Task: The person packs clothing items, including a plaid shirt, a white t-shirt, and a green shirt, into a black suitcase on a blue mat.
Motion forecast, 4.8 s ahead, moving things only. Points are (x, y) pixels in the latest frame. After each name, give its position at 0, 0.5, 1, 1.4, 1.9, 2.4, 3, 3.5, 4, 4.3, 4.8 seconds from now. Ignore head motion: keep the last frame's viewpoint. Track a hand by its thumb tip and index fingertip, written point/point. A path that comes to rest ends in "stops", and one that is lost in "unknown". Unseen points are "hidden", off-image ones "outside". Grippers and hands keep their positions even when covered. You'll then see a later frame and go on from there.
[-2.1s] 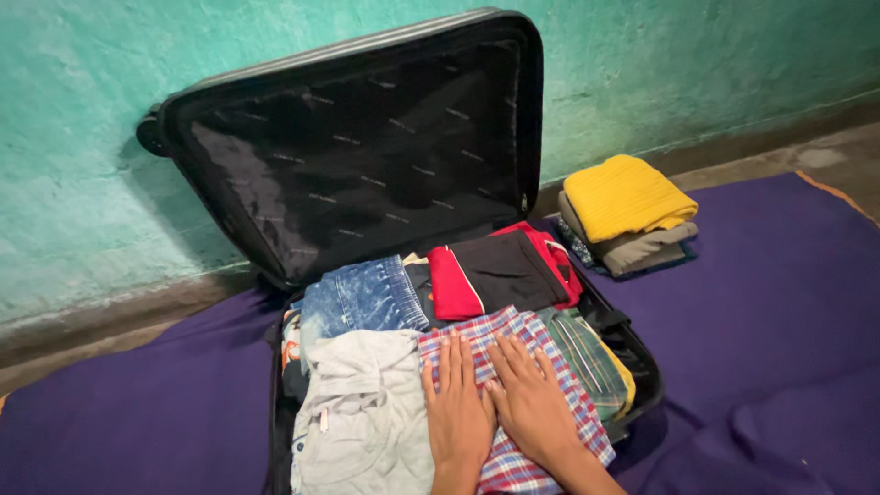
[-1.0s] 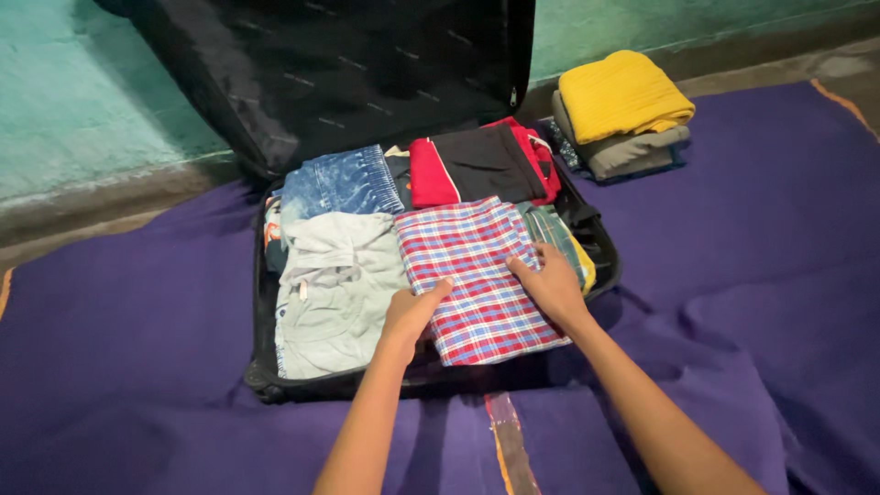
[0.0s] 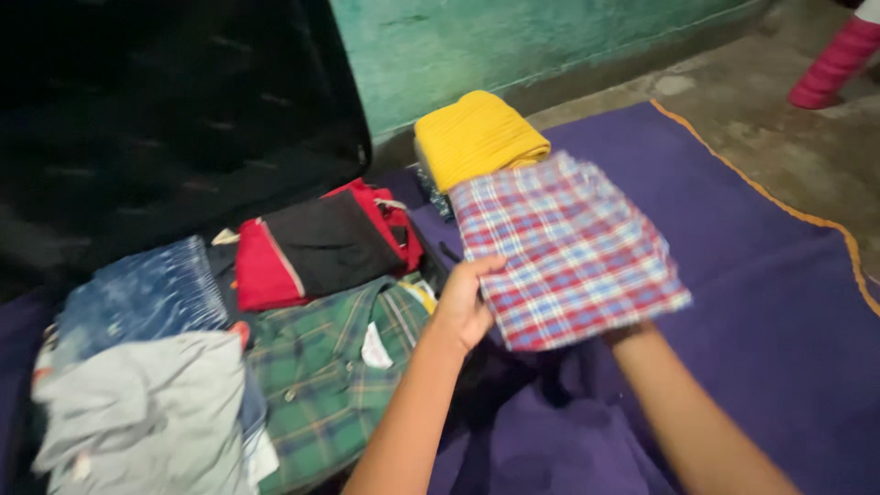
red and blue plaid garment: (564, 250) (505, 127) (479, 113) (480, 117) (480, 117) (483, 125) (481, 123) (479, 131) stops
left hand: (501, 260)/(513, 246) (461, 134)/(460, 118) (448, 130)/(440, 113) (472, 114)/(454, 86) (492, 136)/(469, 117) (464, 148)/(432, 151) (454, 144)/(409, 108) (485, 180)/(481, 147) (437, 256)/(432, 206) (398, 309)/(385, 249) (283, 391)/(256, 324)
right hand: (619, 217)/(554, 214) (562, 79)/(525, 95) (522, 83)/(510, 72) (494, 96)/(490, 94) (498, 129)/(489, 114) (515, 150)/(539, 137) (501, 142)/(503, 119) (500, 171)/(503, 144) (465, 243)/(467, 210) (424, 307)/(428, 264) (283, 404)/(284, 348)

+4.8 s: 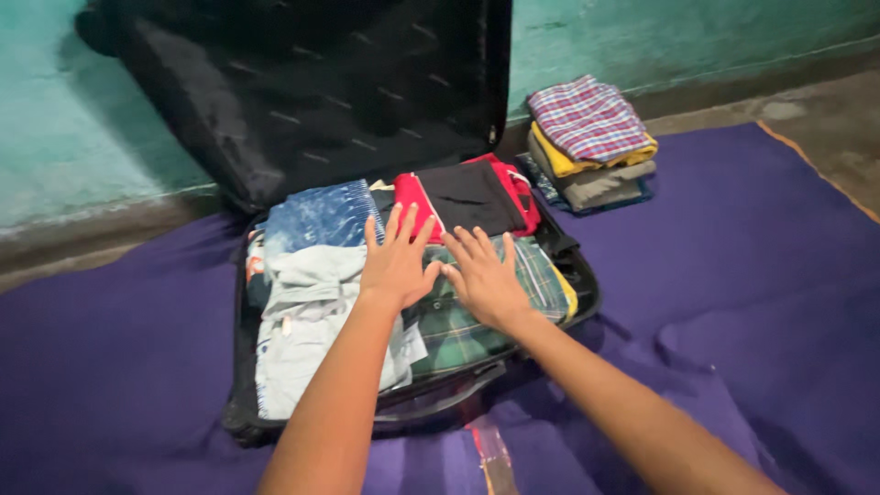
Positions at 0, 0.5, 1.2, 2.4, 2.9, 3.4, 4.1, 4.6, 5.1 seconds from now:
white printed t-shirt: (314, 330) (314, 330) (314, 330) (333, 323) (351, 277) (422, 236) (447, 301) (434, 314) (429, 304)
left hand: (440, 266)/(429, 218) (365, 315)/(339, 267) (372, 343)/(339, 298) (323, 353)/(297, 346) (308, 263)/(334, 254) (351, 209)/(384, 201) (395, 322)/(395, 295) (395, 301)/(406, 285) (368, 306)/(364, 290)
right hand: (445, 270)/(448, 235) (369, 319)/(373, 280) (370, 342)/(388, 292) (368, 349)/(372, 328) (419, 310)/(421, 310) (474, 244)/(456, 226) (491, 200)/(504, 179) (411, 301)/(421, 294) (425, 271)/(420, 271)

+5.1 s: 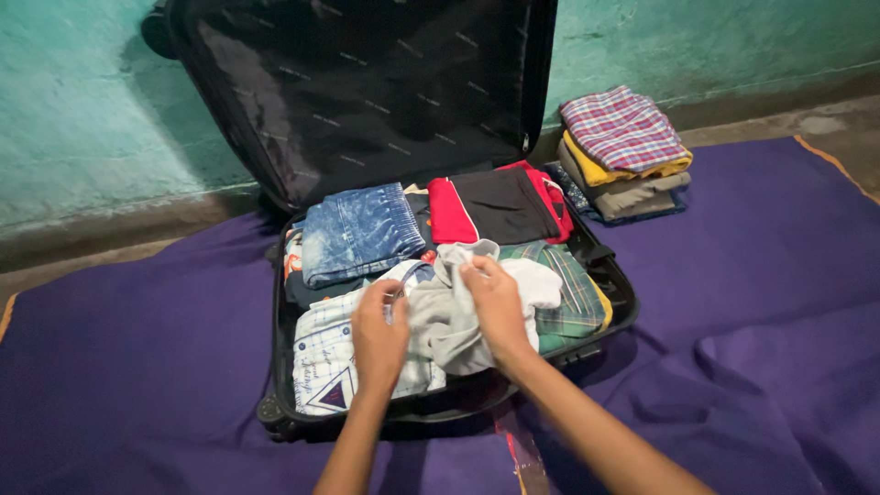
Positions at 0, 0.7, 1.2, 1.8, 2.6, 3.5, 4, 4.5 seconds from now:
white printed t-shirt: (465, 305) (418, 268) (410, 254) (449, 301) (450, 316) (453, 319) (411, 143) (451, 278)
left hand: (401, 305)/(397, 289) (391, 253)/(413, 239) (310, 246)/(357, 234) (354, 330)/(379, 335) (354, 298)/(321, 282) (386, 277)/(387, 267) (298, 85)/(290, 64) (354, 384)/(383, 343)
right hand: (463, 271)/(456, 271) (413, 324)/(433, 362) (493, 263)/(494, 258) (589, 246)/(538, 236) (542, 248)/(542, 210) (532, 249)/(525, 235) (587, 53)/(579, 40) (594, 307)/(577, 285)

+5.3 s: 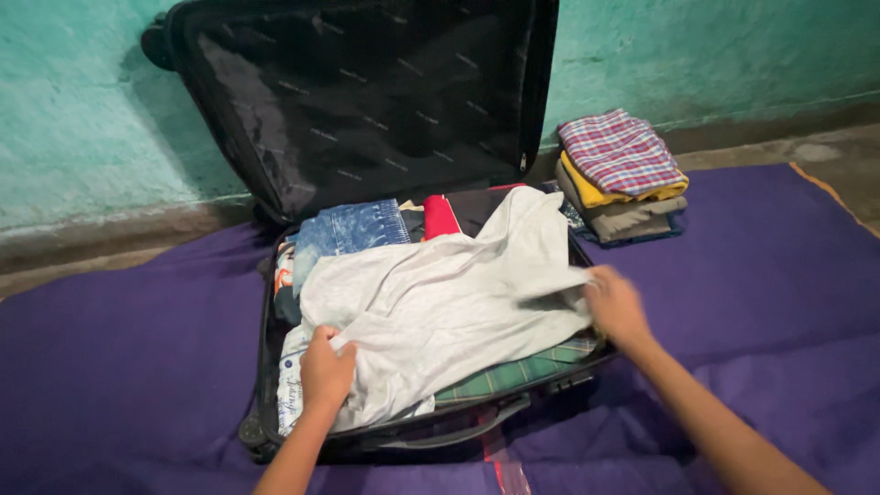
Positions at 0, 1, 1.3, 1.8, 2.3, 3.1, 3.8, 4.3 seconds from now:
white printed t-shirt: (443, 309) (459, 322) (463, 323) (469, 322) (483, 334) (493, 331) (469, 315) (477, 312)
left hand: (353, 344)/(340, 338) (429, 464)/(432, 466) (357, 349)/(353, 353) (345, 252)/(333, 267) (388, 289)/(370, 296) (394, 300)/(382, 307) (297, 208)/(303, 214) (361, 279)/(360, 255)
right hand: (592, 283)/(594, 275) (530, 324)/(543, 337) (570, 340)/(588, 346) (508, 278)/(519, 249) (507, 284)/(518, 253) stops

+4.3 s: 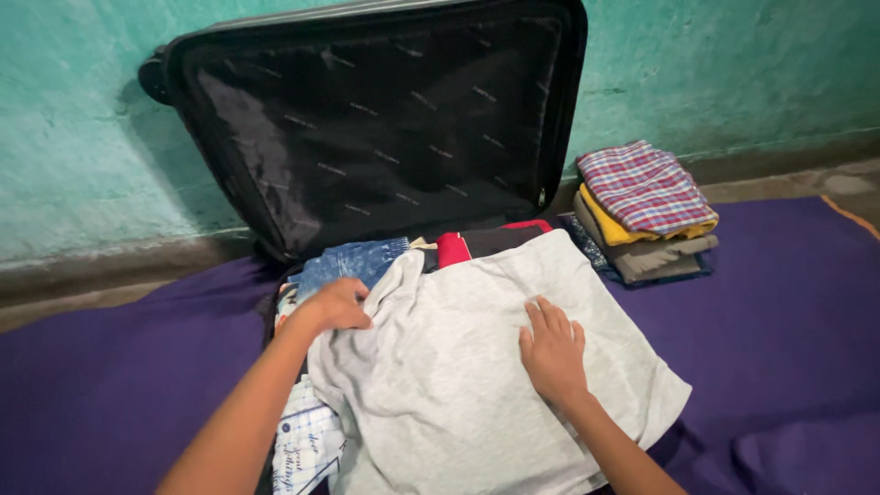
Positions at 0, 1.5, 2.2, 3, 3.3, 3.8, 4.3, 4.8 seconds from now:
white printed t-shirt: (488, 364) (491, 378) (491, 378) (486, 381) (481, 382) (481, 380) (481, 377) (485, 362)
left hand: (363, 327)/(363, 300) (417, 492)/(427, 420) outside outside outside (400, 435)/(394, 492) (402, 450)/(427, 452) (372, 421)/(361, 380)
right hand: (522, 332)/(530, 304) (449, 426)/(440, 378) outside/(473, 454) outside/(467, 491) outside/(467, 491) outside/(483, 472) (486, 451)/(477, 436) (478, 361)/(482, 339)

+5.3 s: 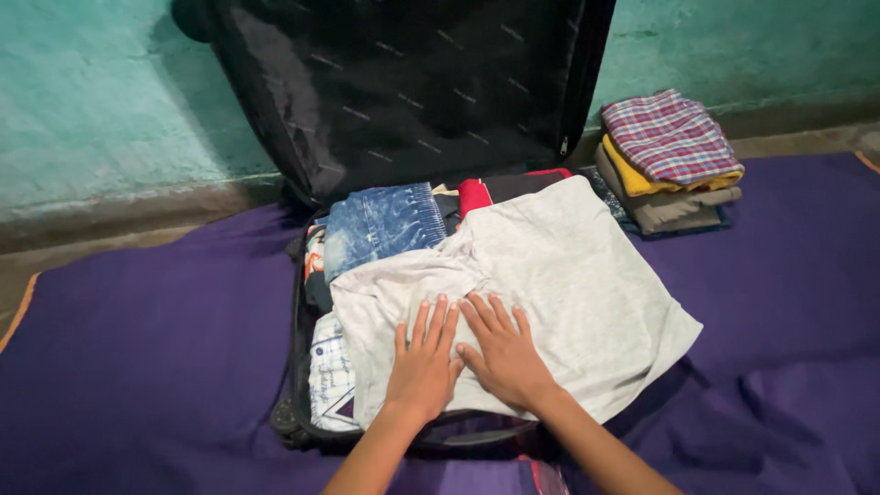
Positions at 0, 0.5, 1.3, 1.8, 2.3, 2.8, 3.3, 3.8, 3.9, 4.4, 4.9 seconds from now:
white printed t-shirt: (512, 302) (512, 302) (523, 291) (533, 318) (541, 330) (544, 345) (534, 346) stops
left hand: (462, 365)/(453, 307) (399, 261)/(390, 230) (405, 264)/(398, 246) (413, 339)/(409, 313) (417, 398)/(413, 375) (432, 435)/(419, 407) (527, 317)/(520, 308) (544, 325)/(523, 274) (542, 324)/(521, 274) (526, 339)/(515, 288) (442, 360)/(424, 328)
right hand: (462, 349)/(464, 303) (508, 256)/(505, 237) (546, 220)/(544, 191) (639, 241)/(629, 225) (699, 291)/(703, 272) (713, 330)/(716, 308) (664, 282)/(659, 255) (567, 309)/(577, 260) (590, 299)/(601, 254) (642, 266)/(645, 249) (506, 335)/(509, 285)

